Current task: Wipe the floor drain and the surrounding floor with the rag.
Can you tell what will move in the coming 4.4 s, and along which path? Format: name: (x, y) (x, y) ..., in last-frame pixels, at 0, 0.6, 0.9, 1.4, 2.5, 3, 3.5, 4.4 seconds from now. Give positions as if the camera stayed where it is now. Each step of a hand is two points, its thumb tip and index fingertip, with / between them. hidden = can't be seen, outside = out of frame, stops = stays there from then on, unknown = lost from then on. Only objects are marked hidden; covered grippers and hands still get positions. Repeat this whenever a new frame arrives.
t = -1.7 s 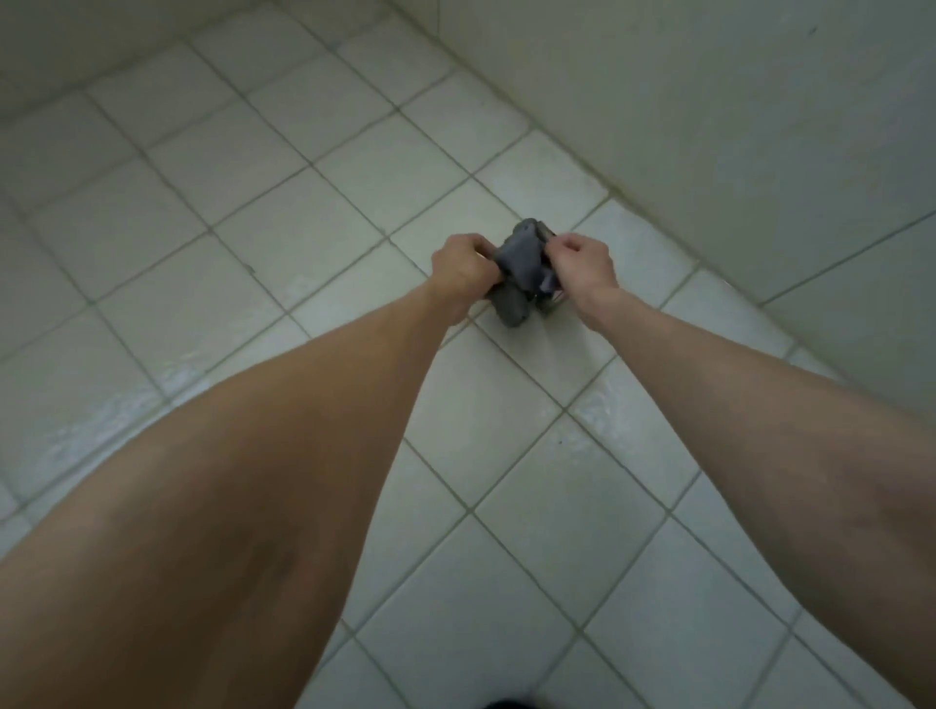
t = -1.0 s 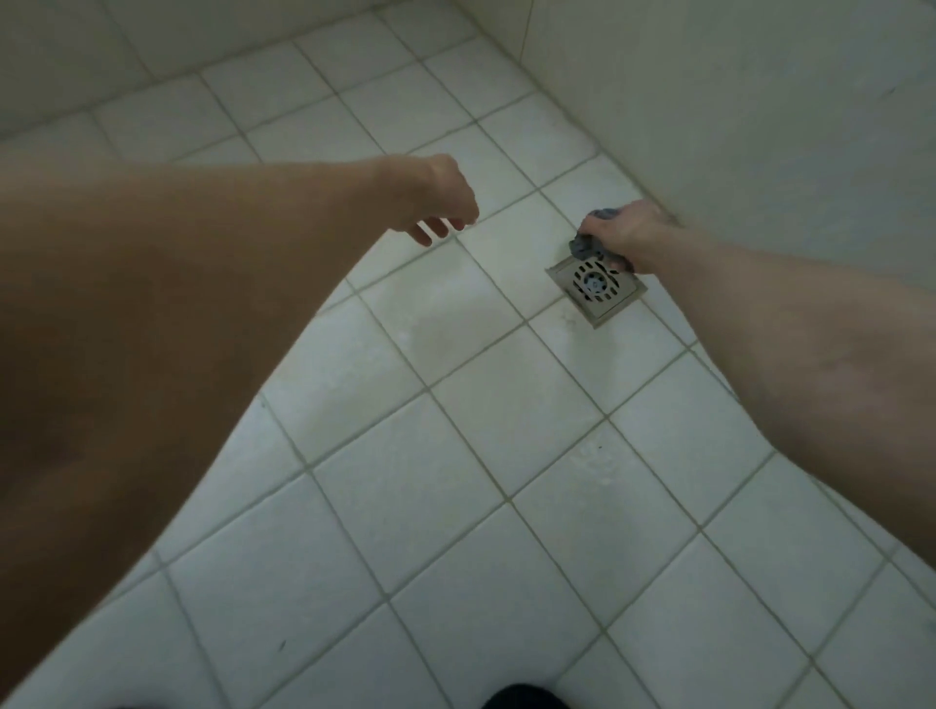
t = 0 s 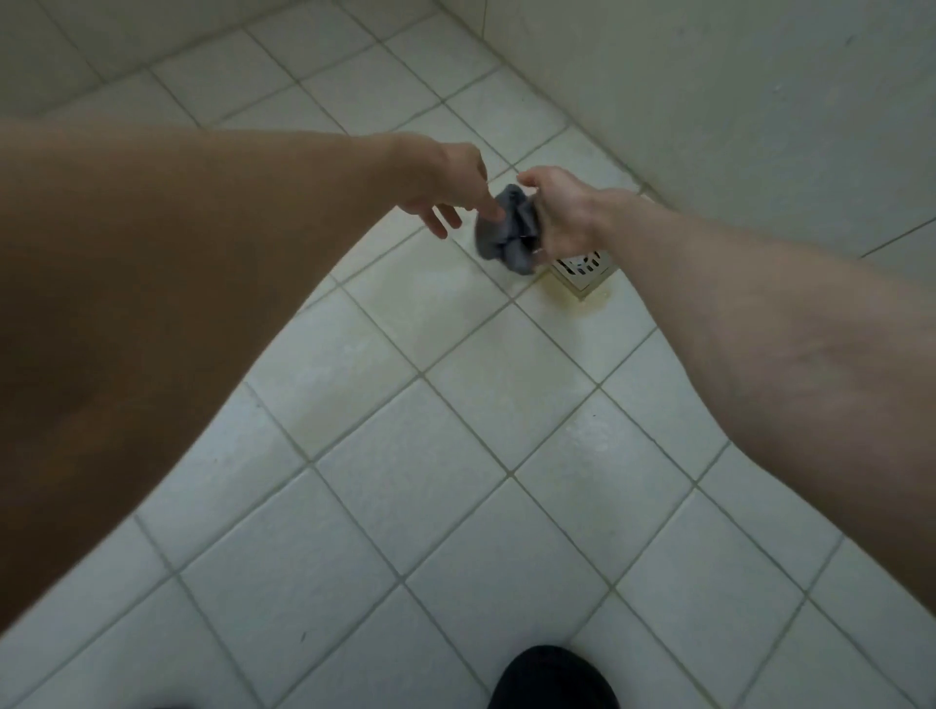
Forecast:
gray cloth rag: (510, 230) (247, 292) (244, 296) (216, 281) (318, 335) (7, 323) (136, 367) (423, 274)
left hand: (502, 217)/(484, 191) (231, 298)/(244, 268) (239, 252)/(250, 263) (162, 212)/(195, 219) (342, 364)/(336, 353) (2, 325)/outside (184, 396)/(172, 387) (445, 292)/(437, 274)
right hand: (516, 186)/(510, 211) (253, 258)/(287, 265) (264, 245)/(259, 263) (179, 237)/(216, 259) (341, 329)/(336, 333) (24, 308)/(19, 320) (136, 364)/(150, 350) (422, 238)/(419, 233)

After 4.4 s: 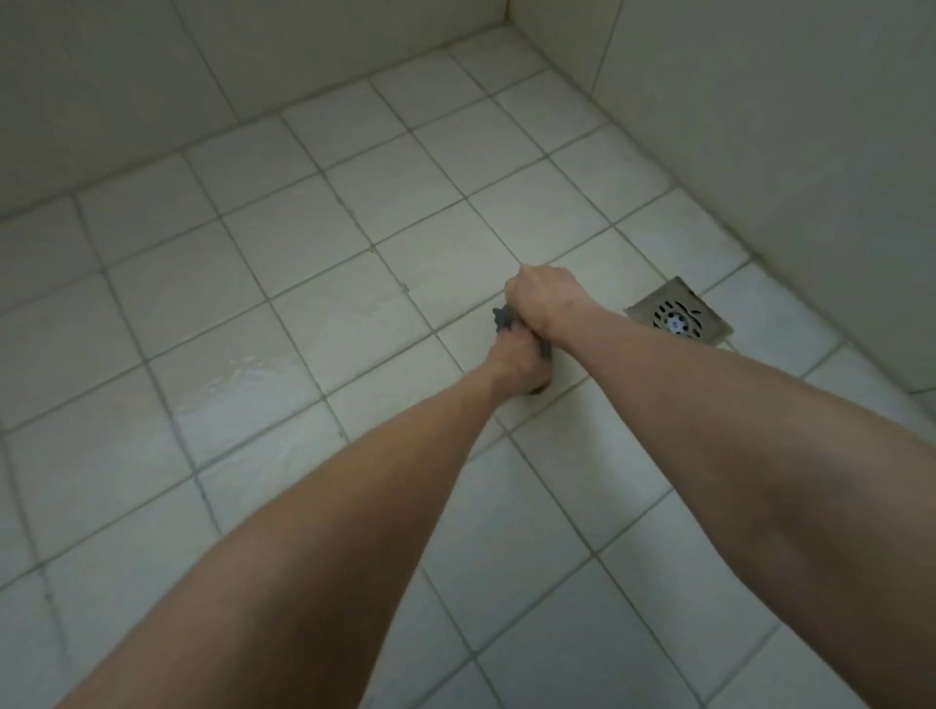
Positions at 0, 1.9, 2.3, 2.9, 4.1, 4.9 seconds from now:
gray cloth rag: (519, 330) (603, 328) (516, 339) (459, 195) (616, 196) (650, 273)
left hand: (543, 353)/(532, 331) (644, 355)/(636, 346) unknown
right hand: (524, 296)/(519, 289) (624, 321)/(617, 310) (497, 274)/(500, 261) (461, 178)/(454, 185) (653, 204)/(620, 206) (674, 280)/(652, 281)

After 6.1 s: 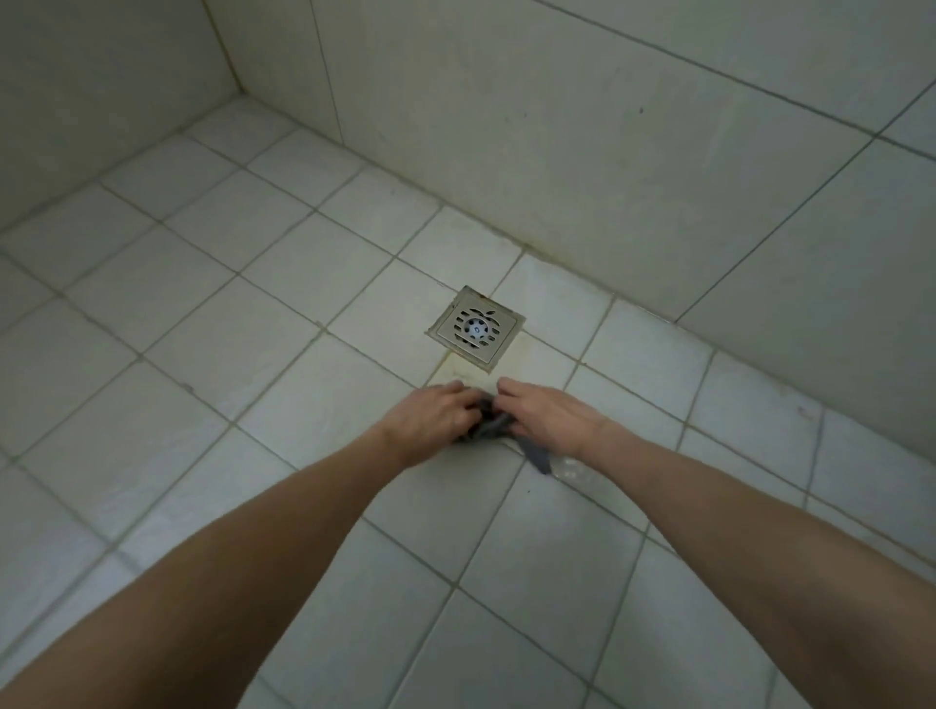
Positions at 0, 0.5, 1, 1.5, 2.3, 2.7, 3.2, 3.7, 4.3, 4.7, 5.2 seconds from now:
gray cloth rag: (494, 422) (486, 353) (471, 373) (623, 523) (547, 371) (556, 423) (553, 628) (549, 701) (481, 449) outside (297, 680)
left hand: (465, 420)/(477, 414) (432, 340)/(445, 341) (437, 356)/(454, 347) (582, 531)/(591, 492) (524, 388)/(547, 365) (525, 423)/(534, 426) (518, 620)/(527, 627) outside (439, 446)/(461, 438) outside (270, 697)/outside
right hand: (504, 420)/(496, 406) (495, 359)/(502, 345) (495, 357)/(483, 347) (624, 528)/(617, 507) (563, 371)/(554, 360) (557, 424)/(561, 414) (565, 624)/(568, 602) outside/(542, 682) (482, 458)/(485, 431) outside (313, 675)/(308, 648)

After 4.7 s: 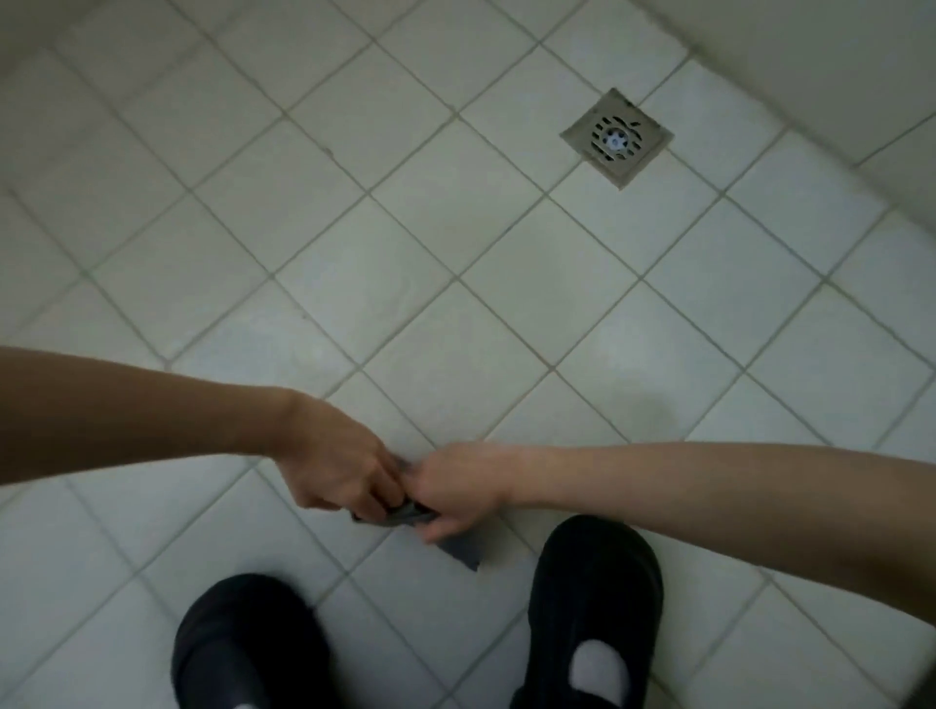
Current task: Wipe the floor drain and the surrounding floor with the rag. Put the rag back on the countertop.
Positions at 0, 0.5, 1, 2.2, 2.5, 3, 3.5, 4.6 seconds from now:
gray cloth rag: (417, 516) (418, 399) (586, 200) (642, 76) (632, 73) (607, 92) (526, 90) outside
left hand: (358, 487)/(363, 495) (404, 395)/(373, 403) (567, 167)/(574, 165) (585, 67)/(598, 76) (594, 68)/(603, 78) (594, 95)/(584, 61) (505, 111)/(507, 78) outside
right hand: (416, 525)/(407, 488) (428, 402)/(422, 386) (604, 177)/(603, 166) (642, 60)/(632, 76) (640, 38)/(631, 65) (606, 50)/(591, 75) (515, 51)/(512, 68) outside

